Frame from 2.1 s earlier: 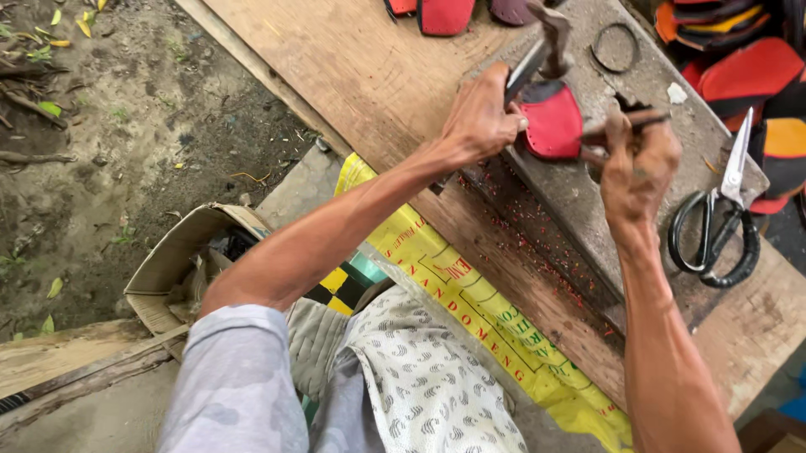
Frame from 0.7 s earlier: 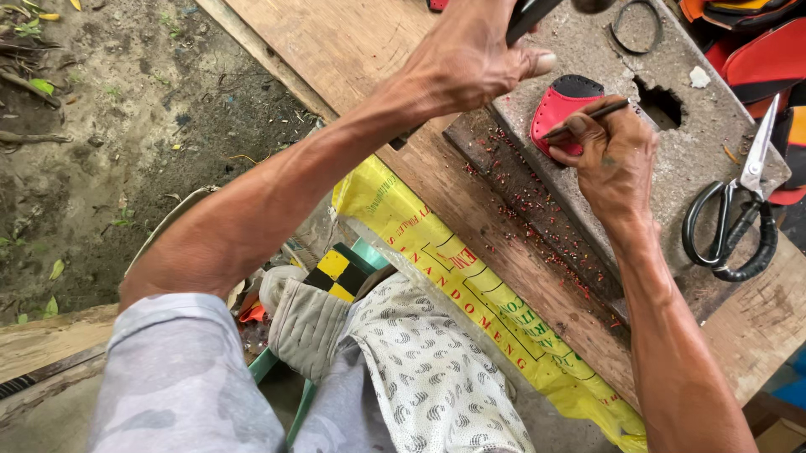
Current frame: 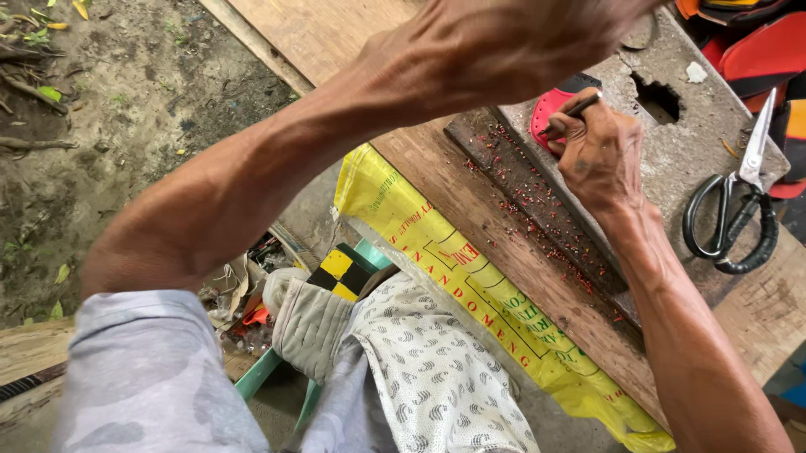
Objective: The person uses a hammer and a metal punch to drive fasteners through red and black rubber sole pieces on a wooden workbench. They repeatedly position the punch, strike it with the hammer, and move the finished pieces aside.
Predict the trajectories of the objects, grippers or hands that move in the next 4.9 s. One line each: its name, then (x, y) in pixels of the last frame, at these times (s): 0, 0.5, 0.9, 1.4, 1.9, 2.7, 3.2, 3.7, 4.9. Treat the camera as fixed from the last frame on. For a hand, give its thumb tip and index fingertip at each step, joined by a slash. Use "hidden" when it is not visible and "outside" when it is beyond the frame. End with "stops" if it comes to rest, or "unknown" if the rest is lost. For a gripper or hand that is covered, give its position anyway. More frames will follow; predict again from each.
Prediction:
metal claw hammer: (572, 25) (613, 39) (611, 56) (575, 52) (585, 56) (600, 62) (605, 59) (672, 6) (531, 93)
thin metal punch: (570, 113) (574, 114) (579, 108) (588, 116) (581, 118) (593, 119) (593, 122) (588, 121) (588, 103)
crimson and black sole piece: (555, 113) (556, 115) (550, 120) (555, 118) (556, 120) (556, 124) (556, 123) (553, 139) (566, 112)
left hand: (619, 46)/(603, 36) (582, 67)/(565, 56) (592, 63)/(580, 48) (555, 83)/(522, 71) (623, 69)/(586, 60) (575, 89)/(529, 80) (589, 82)/(547, 78) (656, 56)/(651, 31) (505, 112)/(488, 117)
right hand: (559, 109)/(565, 119) (559, 108)/(564, 118) (561, 109)/(562, 114) (575, 108)/(579, 113) (570, 113)/(564, 126) (578, 113)/(581, 107) (583, 116)/(574, 124) (578, 118)/(568, 126) (575, 91)/(581, 111)

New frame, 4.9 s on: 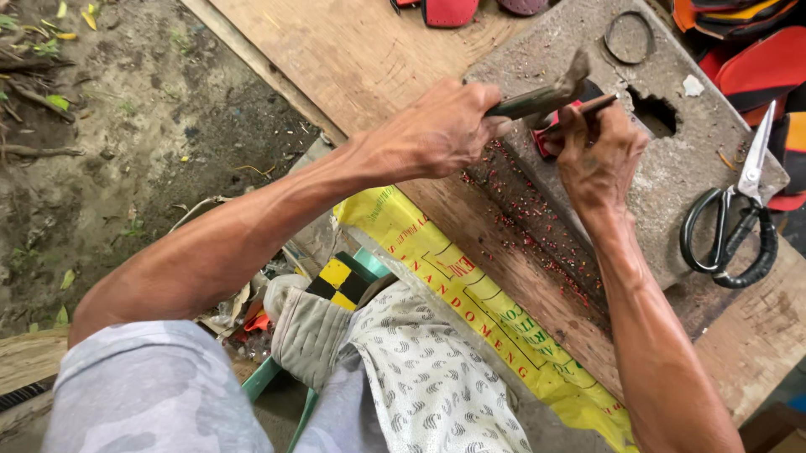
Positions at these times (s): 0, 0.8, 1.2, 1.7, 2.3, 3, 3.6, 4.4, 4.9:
metal claw hammer: (523, 104) (491, 112) (493, 113) (516, 94) (604, 62) (551, 85) (517, 100) (504, 91) (610, 29)
thin metal punch: (579, 113) (599, 137) (595, 138) (586, 135) (579, 133) (588, 123) (589, 127) (579, 126) (573, 120)
crimson and black sole piece: (558, 122) (569, 117) (570, 118) (562, 123) (558, 127) (545, 151) (561, 121) (561, 113) (554, 113)
left hand: (498, 123)/(481, 128) (464, 132)/(459, 127) (470, 135)/(459, 129) (500, 106)/(483, 115) (592, 78)/(569, 74) (582, 98)/(557, 89) (486, 111)/(483, 107) (480, 106)/(478, 97) (591, 52)/(571, 51)
right hand: (566, 101)/(573, 121) (583, 135)/(584, 138) (579, 137)/(579, 140) (569, 133)/(567, 143) (565, 124)/(566, 137) (566, 125)/(559, 132) (571, 117)/(573, 128) (567, 120)/(562, 129) (561, 116)/(559, 131)

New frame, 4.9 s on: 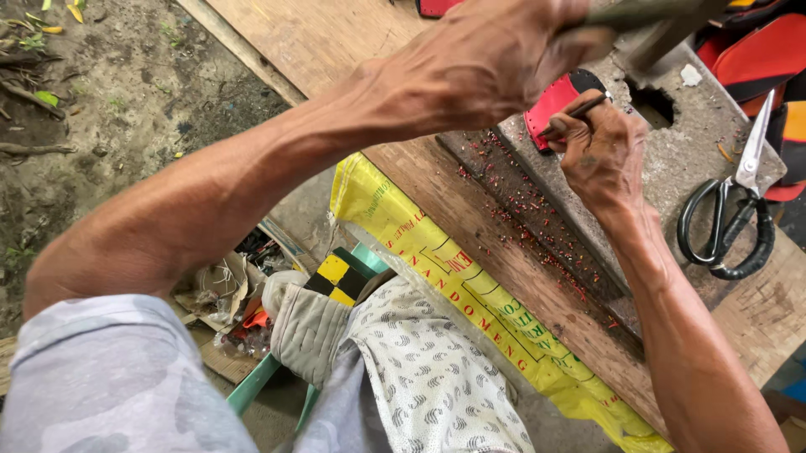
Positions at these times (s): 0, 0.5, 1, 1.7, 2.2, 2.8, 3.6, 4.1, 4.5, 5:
metal claw hammer: (617, 18) (559, 47) (516, 68) (410, 92) stops
thin metal punch: (576, 113) (572, 115) (574, 115) hidden hidden (629, 161) (737, 110) outside (794, 108) (773, 127)
crimson and black sole piece: (557, 106) (559, 108) (559, 109) (637, 116) (638, 128) outside outside stops
orange-red and black sole piece: (762, 63) (762, 63) (762, 63) (762, 63) (762, 63) (762, 63) (762, 63) (755, 112) (718, 95) (679, 142)
left hand: (597, 42)/(576, 42) (590, 47)/(576, 42) (490, 87)/(471, 102) (560, 160)/(560, 122) (615, 139)/(603, 123) outside (681, 160)/(683, 120) (755, 90)/(774, 11) (701, 77)/(707, 45) (660, 112)/(663, 103)
right hand: (564, 109)/(562, 124) (557, 111)/(559, 125) (568, 115)/(564, 122) (667, 149)/(674, 132) (668, 140)/(668, 125) (655, 123)/(641, 144) (805, 92)/outside (773, 100)/(786, 78) (761, 101)/(763, 98) (720, 130)/(717, 122)

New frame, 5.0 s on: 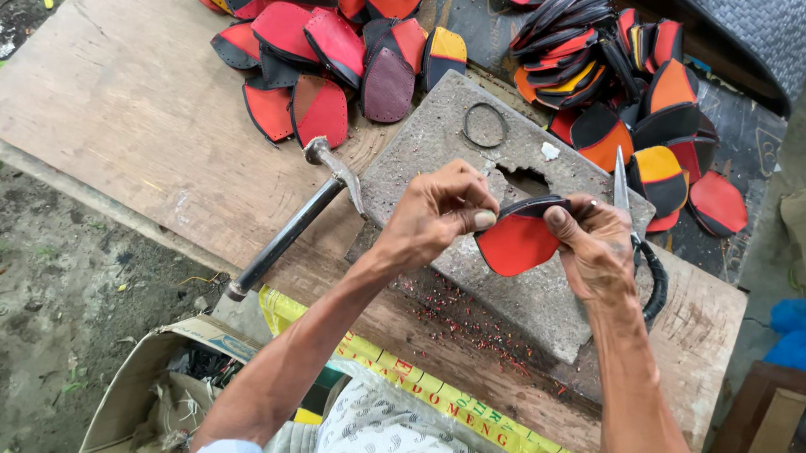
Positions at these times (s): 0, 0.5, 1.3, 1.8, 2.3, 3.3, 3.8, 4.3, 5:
thin metal punch: (588, 209) (554, 225) (547, 246) (542, 227) (537, 276) (526, 247) (540, 248) (514, 257) (512, 227)
orange-red and black sole piece: (520, 237) (498, 255) (479, 245) (479, 238) (488, 222) (483, 215) (476, 217) (476, 227) (471, 208)
left hand: (494, 221)/(493, 213) (494, 246)/(497, 217) (489, 239)/(475, 211) (468, 244)/(477, 219) (462, 209)/(462, 180) (466, 232)/(468, 203) (475, 250)/(466, 203) (463, 247)/(462, 218) (442, 229)/(450, 198)
right hand: (551, 217)/(550, 208) (511, 236)/(520, 222) (499, 255)/(513, 218) (512, 224)/(516, 221) (502, 249)/(512, 241) (503, 255)/(502, 224) (520, 247)/(509, 235) (499, 251)/(502, 240) (469, 232)/(503, 213)

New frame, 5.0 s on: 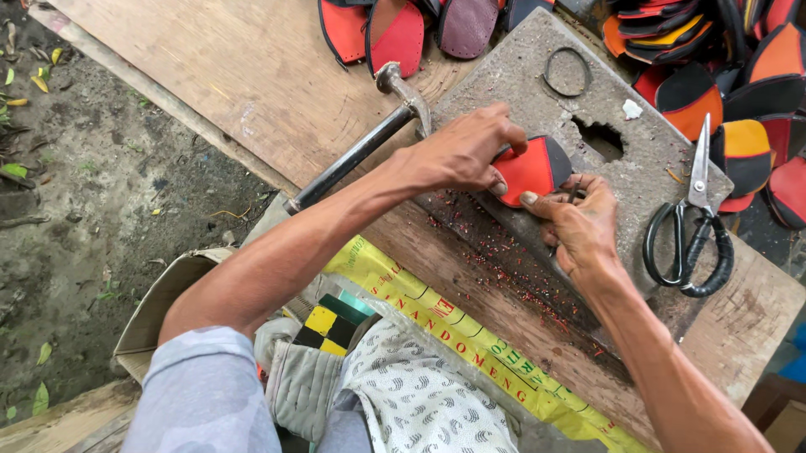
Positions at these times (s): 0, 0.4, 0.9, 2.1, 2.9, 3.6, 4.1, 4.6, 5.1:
metal claw hammer: (363, 148) (363, 148) (363, 148) (363, 148) (363, 148) (389, 95) (505, 101) (508, 103) (502, 126)
thin metal punch: (573, 196) (664, 182) (695, 104) (553, 175) (535, 159) (518, 151) (522, 149) (515, 148) (506, 146)
orange-red and black sole piece: (530, 171) (525, 170) (524, 176) (517, 169) (510, 166) (503, 170) (506, 176) (502, 175) (495, 171)
left hand: (497, 188)/(512, 157) (489, 170)/(507, 146) (490, 186)/(503, 156) (485, 173)/(503, 153) (474, 120)/(485, 106) (407, 110)/(388, 108) (530, 118)/(490, 105) (516, 118)/(491, 109) (517, 122)/(489, 102)
right hand: (525, 195)/(564, 181) (703, 133)/(671, 148) (684, 88)/(692, 99) (548, 167)/(550, 169) (523, 156)/(527, 163) (504, 150)/(510, 159) (507, 148)/(509, 156) (502, 150)/(501, 157) (491, 148)/(496, 158)

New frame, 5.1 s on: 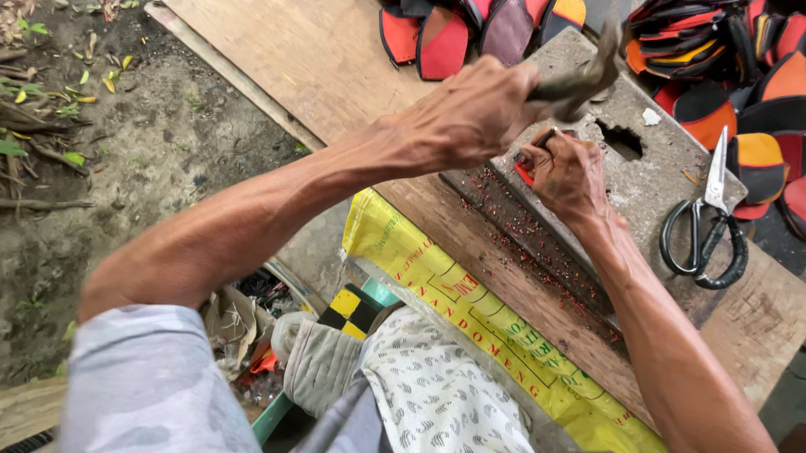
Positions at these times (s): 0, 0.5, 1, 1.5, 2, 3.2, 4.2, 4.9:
metal claw hammer: (554, 89) (555, 90) (532, 91) (554, 17) (546, 94) (575, 47) (503, 153) (507, 116)
thin metal punch: (539, 143) (541, 145) (545, 148) (540, 146) (556, 152) (540, 150) (582, 148) (553, 153)
left hand: (564, 92)/(537, 81) (544, 116)/(516, 106) (525, 113)/(499, 104) (618, 7)/(617, 0) (536, 115)/(502, 111) (577, 76)/(549, 71) (489, 166)/(477, 150) (505, 136)/(488, 137)
right hand: (526, 144)/(529, 155) (529, 146)/(531, 157) (533, 144)/(539, 150) (526, 147)/(528, 157) (543, 144)/(548, 151) (526, 154)/(535, 161) (568, 140)/(564, 149) (550, 149)/(545, 152)

